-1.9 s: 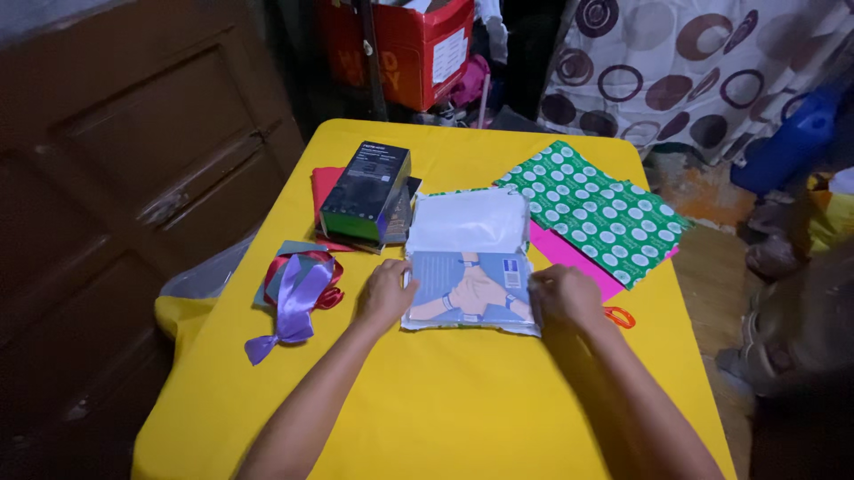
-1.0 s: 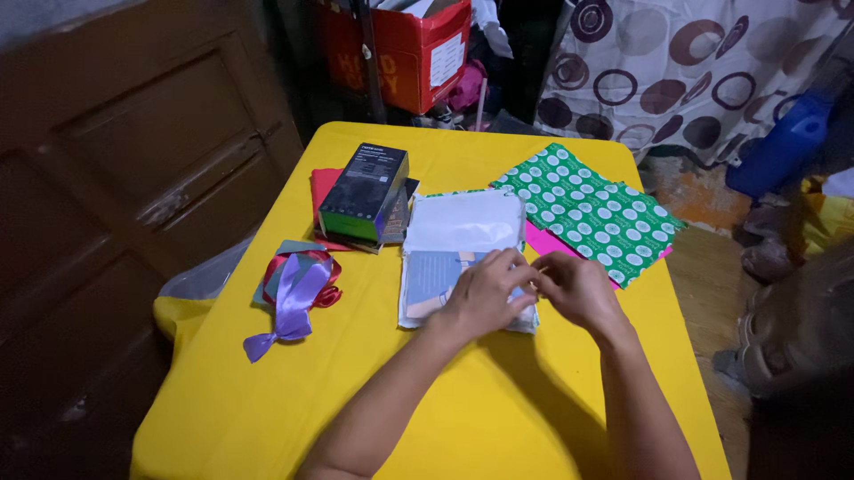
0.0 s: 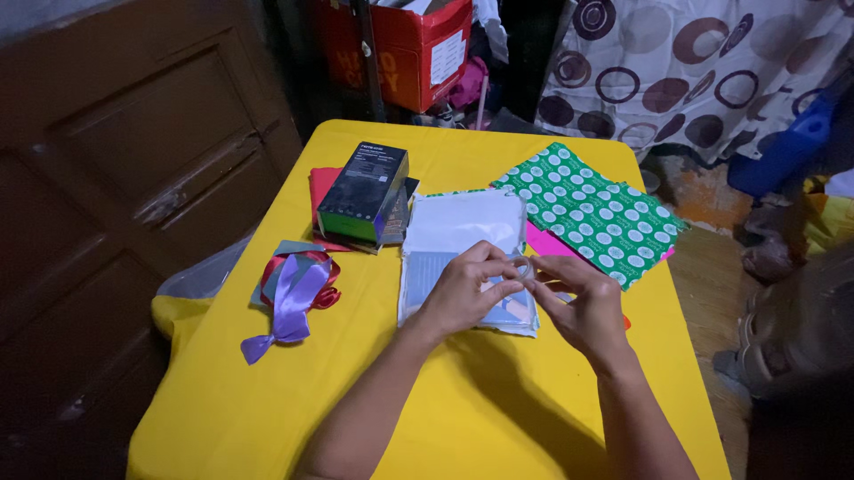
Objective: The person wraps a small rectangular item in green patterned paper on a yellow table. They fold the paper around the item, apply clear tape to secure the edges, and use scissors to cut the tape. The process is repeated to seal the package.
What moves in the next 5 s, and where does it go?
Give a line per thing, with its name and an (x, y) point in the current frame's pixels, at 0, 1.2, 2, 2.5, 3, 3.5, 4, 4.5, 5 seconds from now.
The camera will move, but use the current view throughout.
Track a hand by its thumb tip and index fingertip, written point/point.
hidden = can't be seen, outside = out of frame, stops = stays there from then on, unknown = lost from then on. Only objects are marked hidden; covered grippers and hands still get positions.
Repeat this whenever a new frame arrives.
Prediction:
roll of clear tape: (522, 269) (525, 298) (519, 289) (527, 298) (527, 297) (524, 292) (515, 272) (513, 271) (508, 266)
left hand: (519, 289)/(518, 275) (513, 304)/(525, 296) (520, 297)/(520, 288) (522, 310)/(526, 293) (521, 307)/(526, 291) (522, 306)/(524, 290) (525, 294)/(512, 284) (523, 294)/(513, 283) (518, 287)/(509, 281)
right hand: (531, 282)/(534, 260) (539, 300)/(530, 287) (524, 296)/(522, 284) (537, 305)/(531, 292) (537, 301)/(532, 294) (540, 290)/(531, 286) (530, 282)/(529, 265) (531, 279)/(533, 273) (525, 280)/(528, 274)

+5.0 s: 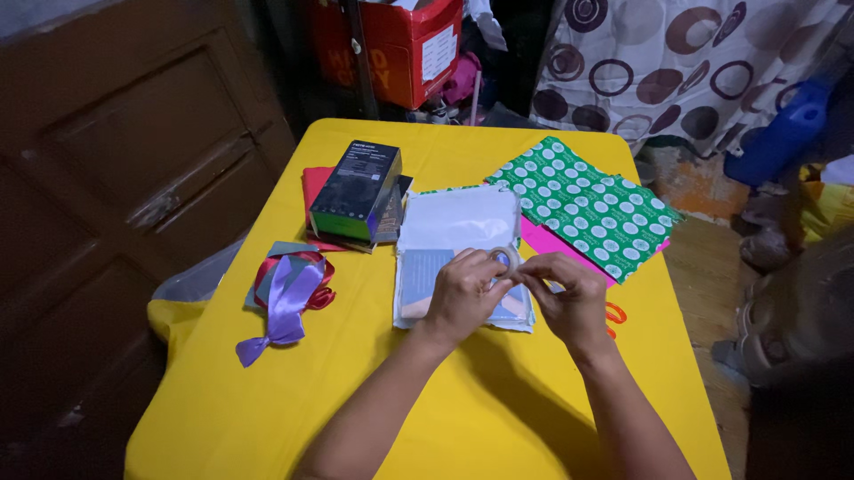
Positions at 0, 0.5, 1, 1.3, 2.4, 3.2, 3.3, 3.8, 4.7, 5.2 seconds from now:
roll of clear tape: (503, 261) (503, 260) (503, 258) (502, 262) (505, 261) (504, 262) (504, 260) (500, 239) (459, 216) (492, 234)
orange-handled scissors: (612, 315) (612, 315) (612, 315) (612, 315) (612, 315) (612, 315) (612, 315) (612, 315) (612, 315) (578, 298)
left hand: (513, 283)/(504, 277) (510, 280)/(501, 273) (514, 280)/(500, 274) (513, 283)/(504, 275) (516, 282)/(509, 264) (514, 271)/(495, 264) (512, 269)/(494, 257) (495, 267)/(506, 263) (469, 244)/(467, 245) (487, 265)/(488, 268)
right hand: (520, 275)/(523, 270) (519, 274)/(523, 264) (518, 272)/(524, 254) (524, 268)/(527, 262) (523, 267)/(528, 262) (532, 259)/(536, 256) (531, 261)/(536, 259) (531, 266)/(532, 263) (551, 288)/(532, 279) (605, 314)/(605, 308)

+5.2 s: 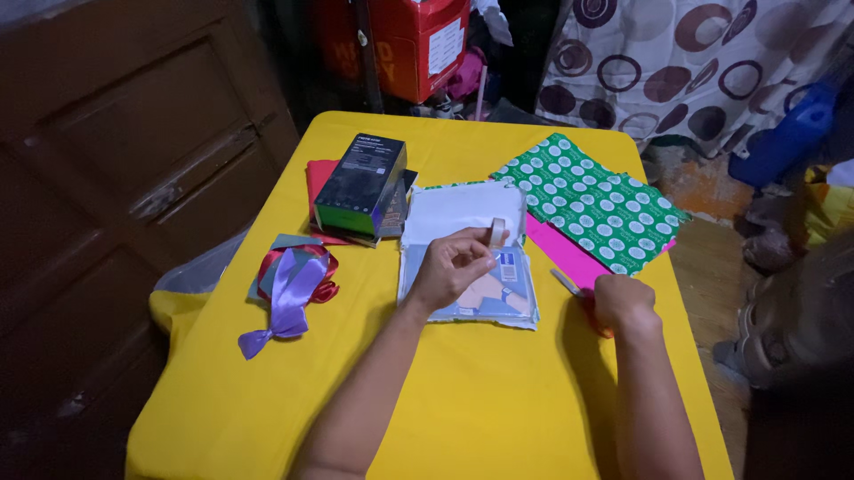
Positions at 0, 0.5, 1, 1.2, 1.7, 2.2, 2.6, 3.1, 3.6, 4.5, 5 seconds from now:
roll of clear tape: (498, 232) (500, 242) (507, 250) (510, 255) (509, 263) (504, 263) (507, 269) (505, 253) (500, 253) (498, 259) (438, 266)
orange-handled scissors: (584, 296) (585, 288) (550, 312) (546, 308) (539, 304) (535, 303) (561, 289) (583, 290) (574, 291) stops
left hand: (492, 263)/(493, 265) (492, 271)/(492, 275) (493, 283)/(493, 283) (497, 288)/(495, 287) (498, 290)/(506, 283) (493, 285)/(506, 271) (498, 292)/(496, 293) (500, 286)/(499, 278) (512, 283)/(509, 263) (517, 283)/(511, 260) (436, 271)/(415, 248)
right hand: (607, 314)/(607, 308) (594, 311)/(586, 295) (580, 350)/(548, 315) (580, 344)/(543, 315) (567, 333)/(535, 310) (554, 326)/(534, 306) (587, 327)/(549, 292) (602, 315)/(597, 309) (519, 291)/(523, 288) (530, 294)/(519, 289) (566, 289)/(564, 285)

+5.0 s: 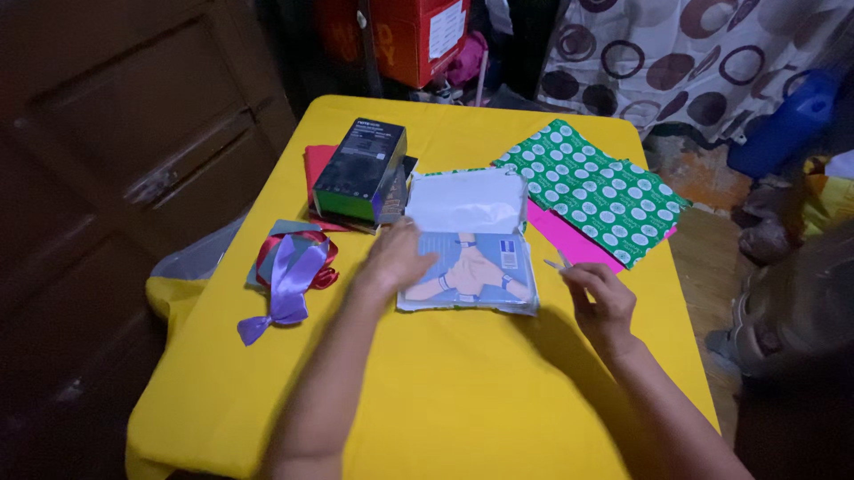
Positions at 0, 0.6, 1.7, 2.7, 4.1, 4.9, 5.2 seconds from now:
roll of clear tape: (439, 253) (370, 260) stops
left hand: (437, 258)/(416, 234) (440, 321)/(441, 301) (513, 310)/(509, 304) (514, 307)/(508, 304) (511, 310)/(506, 306) (416, 301)/(416, 298) (414, 293)/(420, 290)
right hand: (568, 278)/(567, 273) (534, 321)/(534, 278) (548, 298)/(550, 275) (530, 306)/(534, 297) (526, 292)/(533, 287) (481, 307)/(478, 300) (482, 305)/(480, 299)

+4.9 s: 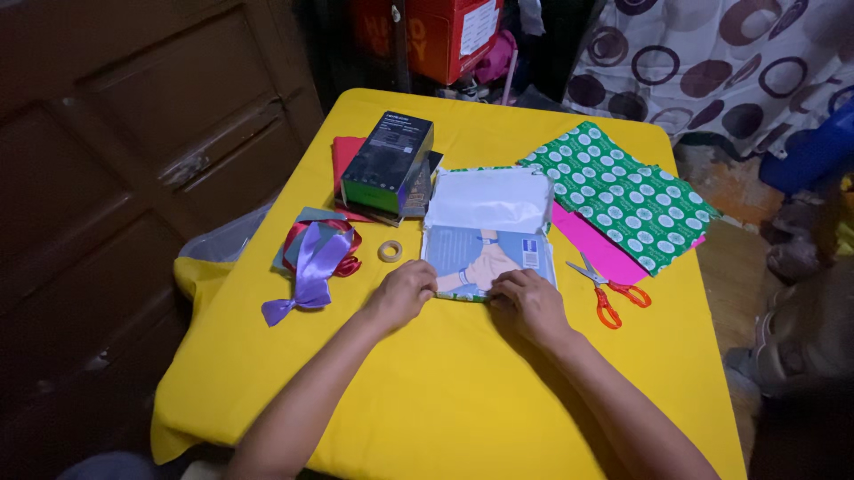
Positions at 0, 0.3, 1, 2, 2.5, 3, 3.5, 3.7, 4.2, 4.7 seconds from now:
roll of clear tape: (390, 251) (390, 251) (390, 251) (388, 241) (531, 234) (530, 236) (529, 237) (531, 239) (534, 242) (527, 231)
left hand: (432, 293)/(432, 291) (430, 286)/(436, 282) (437, 242)/(428, 225) (378, 250)/(384, 250) (523, 253)/(519, 244) (522, 256)/(524, 241) (524, 258)/(521, 247) (528, 259)/(521, 250) (540, 257)/(528, 241) (527, 241)/(521, 236)
right hand: (496, 303)/(494, 295) (497, 300)/(495, 294) (525, 257)/(527, 241) (562, 249)/(569, 231) (530, 257)/(541, 224) (541, 248)/(546, 233) (542, 248)/(545, 235) (545, 245)/(548, 238) (554, 243)/(557, 241) (561, 241)/(562, 240)

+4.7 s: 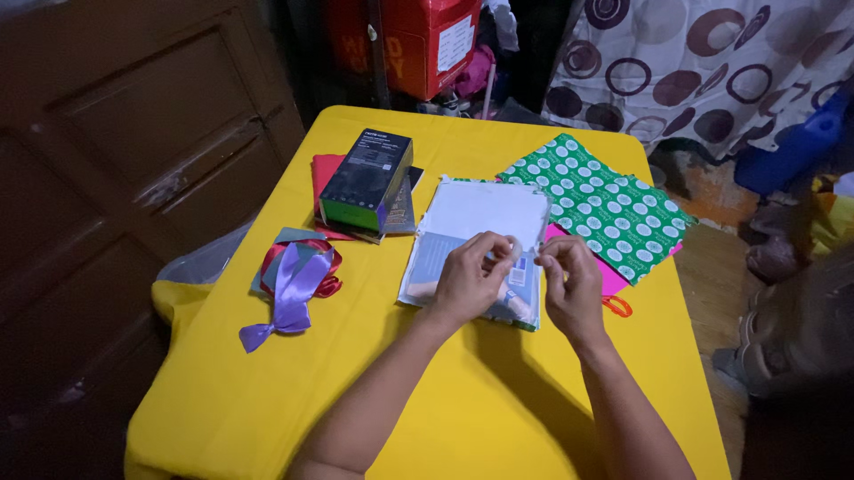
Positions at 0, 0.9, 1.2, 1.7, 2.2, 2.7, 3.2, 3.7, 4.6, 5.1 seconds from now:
roll of clear tape: (510, 249) (499, 228) (491, 223) (483, 223) (497, 234) (497, 237) (500, 242) (504, 247) (512, 258) (511, 257)
orange-handled scissors: (608, 303) (608, 303) (608, 303) (582, 291) (584, 298) (583, 300) (580, 287) (552, 303) (543, 299) (538, 295)
left hand: (511, 258)/(505, 253) (504, 262)/(499, 263) (497, 256)/(494, 258) (490, 254)/(488, 257) (494, 269)/(492, 271) (490, 267)/(490, 271) (488, 273)/(487, 278) (488, 274)/(487, 279) (498, 284)/(494, 291) (495, 281)/(493, 288)
right hand: (545, 257)/(546, 257) (518, 271)/(520, 269) (517, 272)/(510, 263) (591, 297)/(606, 296) (603, 330)/(606, 317) (604, 334)/(607, 323) (584, 304)/(566, 277) (574, 330)/(551, 308) (565, 323)/(539, 306) (567, 323)/(534, 306)

